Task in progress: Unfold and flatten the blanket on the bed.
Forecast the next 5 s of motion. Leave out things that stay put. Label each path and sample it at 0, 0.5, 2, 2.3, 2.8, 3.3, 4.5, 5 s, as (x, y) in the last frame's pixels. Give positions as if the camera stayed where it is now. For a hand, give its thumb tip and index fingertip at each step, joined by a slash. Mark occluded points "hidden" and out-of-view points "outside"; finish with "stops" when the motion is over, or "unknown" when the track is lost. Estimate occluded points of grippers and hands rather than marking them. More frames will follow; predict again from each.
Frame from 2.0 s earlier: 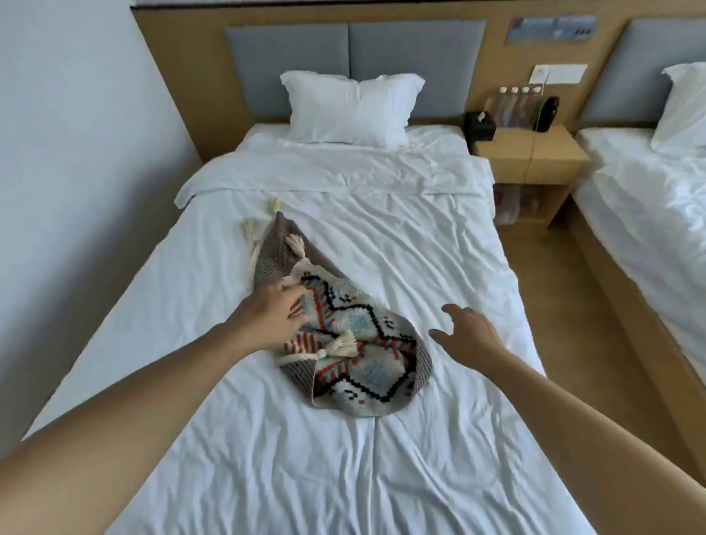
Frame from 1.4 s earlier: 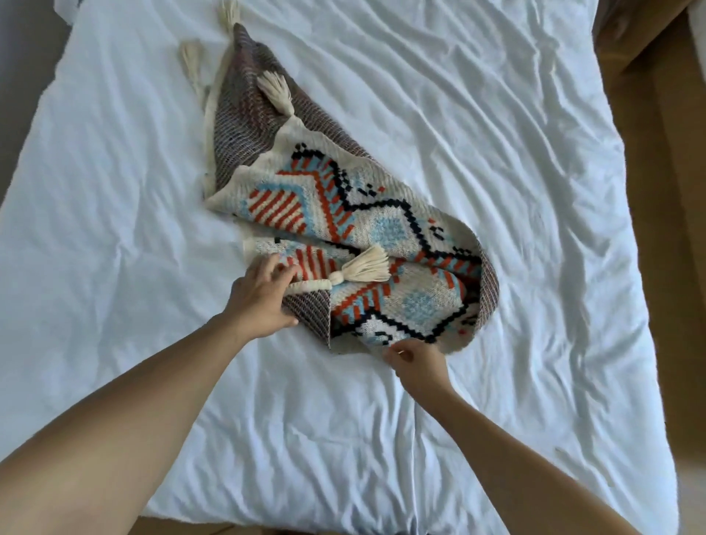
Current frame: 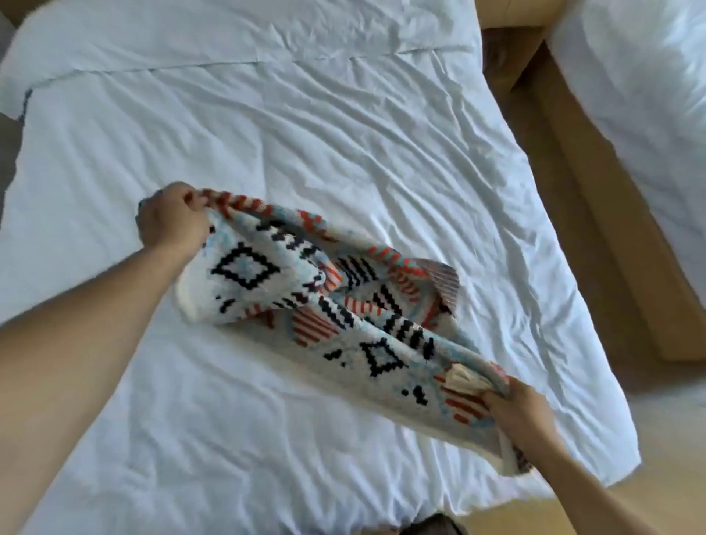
patterned knit blanket with tassels: (347, 314) (328, 238) (373, 286) (402, 302) (401, 307) (404, 342) (320, 402) (187, 377)
left hand: (193, 197)/(197, 206) (87, 193)/(43, 200) (539, 495)/(525, 484) (377, 410)/(375, 371) (349, 339)/(346, 340) (416, 530)/(413, 517) (113, 382)/(119, 385) outside
right hand: (487, 398)/(486, 393) (505, 317)/(525, 289) (533, 384)/(545, 393) (619, 405)/(646, 391) (504, 420)/(497, 411) (327, 428)/(333, 383) (219, 316)/(233, 305) outside

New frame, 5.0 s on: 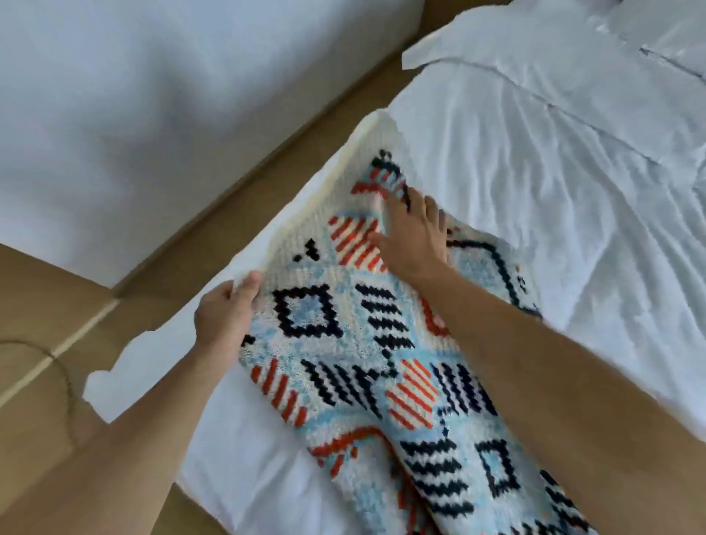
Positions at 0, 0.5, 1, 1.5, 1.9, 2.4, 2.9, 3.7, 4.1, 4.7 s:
patterned knit blanket with tassels: (452, 430) (460, 464) (466, 488) (472, 522) (474, 527) outside outside (482, 503) outside outside
left hand: (256, 266)/(254, 301) (255, 383)/(224, 399) (204, 452)/(181, 446) (179, 439)/(178, 428) (163, 437)/(181, 433) (139, 481)/(164, 464) outside/(142, 526) outside outside outside
right hand: (377, 229)/(390, 189) (365, 515)/(374, 529) (401, 517)/(401, 528) outside outside outside outside outside outside outside

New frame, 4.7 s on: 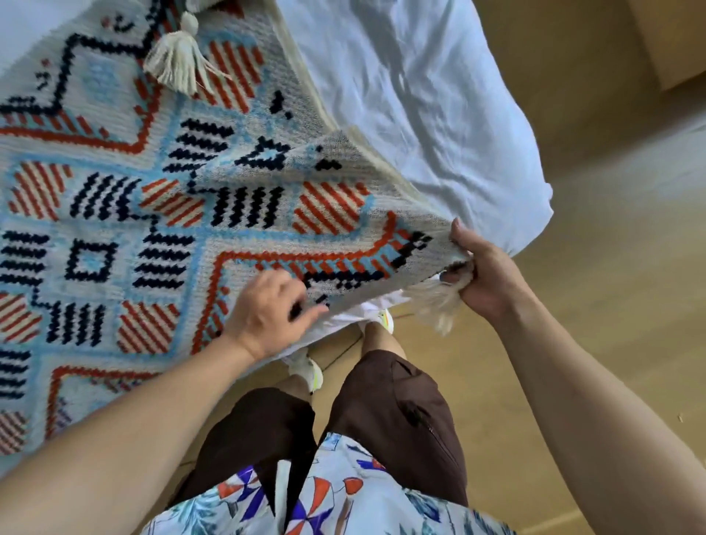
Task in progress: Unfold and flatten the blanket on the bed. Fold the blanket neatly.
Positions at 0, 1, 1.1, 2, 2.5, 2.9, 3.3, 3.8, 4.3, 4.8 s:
patterned knit blanket with tassels: (121, 254) (112, 262) (112, 258) (107, 248) (105, 259) (105, 259) (70, 315) (72, 285) (138, 206) (244, 184)
left hand: (320, 305)/(294, 301) (208, 153)/(181, 125) (203, 140)/(174, 111) (259, 273)/(233, 245) (165, 362)/(151, 353) (11, 434)/(7, 428) (9, 473)/(6, 472) outside outside (338, 239)/(336, 215)
right hand: (446, 226)/(434, 231) (254, 39)/outside (230, 10)/outside (364, 215)/(382, 208) (299, 254)/(317, 225) (22, 398)/(29, 370) outside outside outside (371, 134)/(376, 100)

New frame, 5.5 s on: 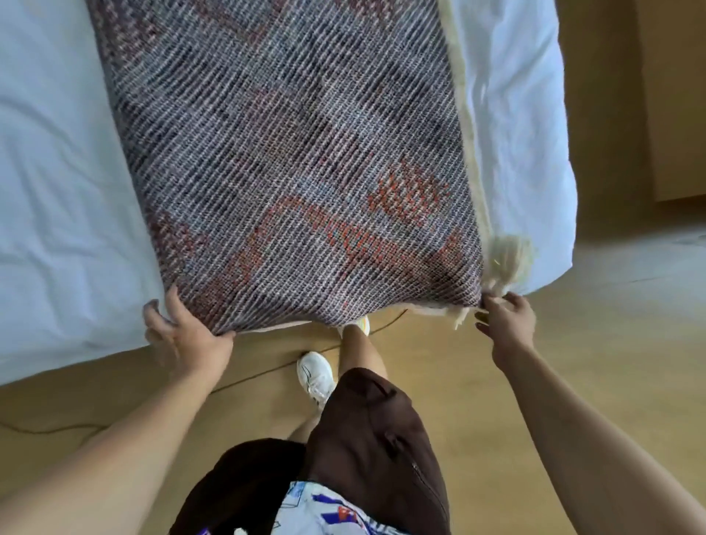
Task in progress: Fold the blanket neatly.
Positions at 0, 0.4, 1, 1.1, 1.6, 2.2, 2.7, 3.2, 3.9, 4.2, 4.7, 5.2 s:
patterned knit blanket with tassels: (303, 138) (310, 157) (310, 160) (304, 153) (262, 190) (269, 67) (273, 78) (273, 103) (268, 102) (266, 95) (260, 94) (270, 96)
left hand: (235, 334)/(179, 293) (210, 321)/(203, 321) (189, 345)/(186, 337) (178, 350)/(173, 339) (39, 414)/(31, 392) outside outside outside outside outside outside outside
right hand: (482, 296)/(492, 292) (504, 280)/(538, 294) (443, 310)/(449, 306) (457, 316)/(457, 320) (538, 396)/(540, 391) outside outside outside outside outside outside outside

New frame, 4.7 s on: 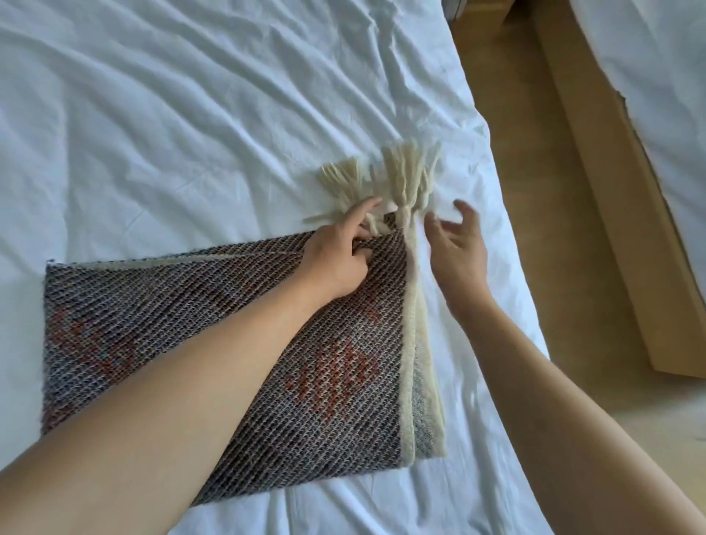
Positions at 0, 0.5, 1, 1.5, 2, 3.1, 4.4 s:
patterned knit blanket with tassels: (243, 364) (257, 358) (247, 362) (251, 453) (333, 391) (323, 412) (308, 431)
left hand: (368, 252)/(378, 195) (353, 223)/(355, 173) (126, 460)/(50, 479) outside outside/(383, 510) (270, 375)/(252, 328) (220, 441)/(178, 450)
right hand: (425, 212)/(445, 208) (397, 222)/(406, 218) (389, 439)/(412, 441) (358, 525)/(404, 480) (361, 321)/(365, 298) (445, 381)/(441, 368) (389, 397)/(422, 384)

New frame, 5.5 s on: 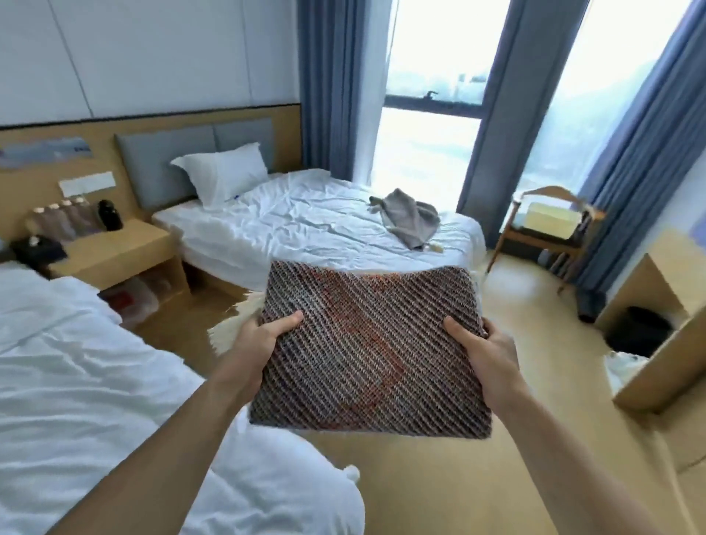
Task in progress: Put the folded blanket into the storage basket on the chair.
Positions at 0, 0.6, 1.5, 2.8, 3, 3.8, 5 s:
patterned knit blanket with tassels: (372, 351) (622, 241) (588, 193) (566, 188) (567, 193) (554, 212) (552, 213)
left hand: (302, 318)/(300, 312) (574, 206)/(564, 200) (562, 176)/(557, 171) (549, 181)/(547, 180) (551, 185)/(547, 183) (540, 209)/(533, 210) (549, 208)/(549, 207)
right hand: (442, 322)/(451, 318) outside (630, 186)/(633, 189) (589, 184)/(591, 187) (587, 192)/(588, 196) (572, 212)/(574, 216) (559, 219)/(561, 221)

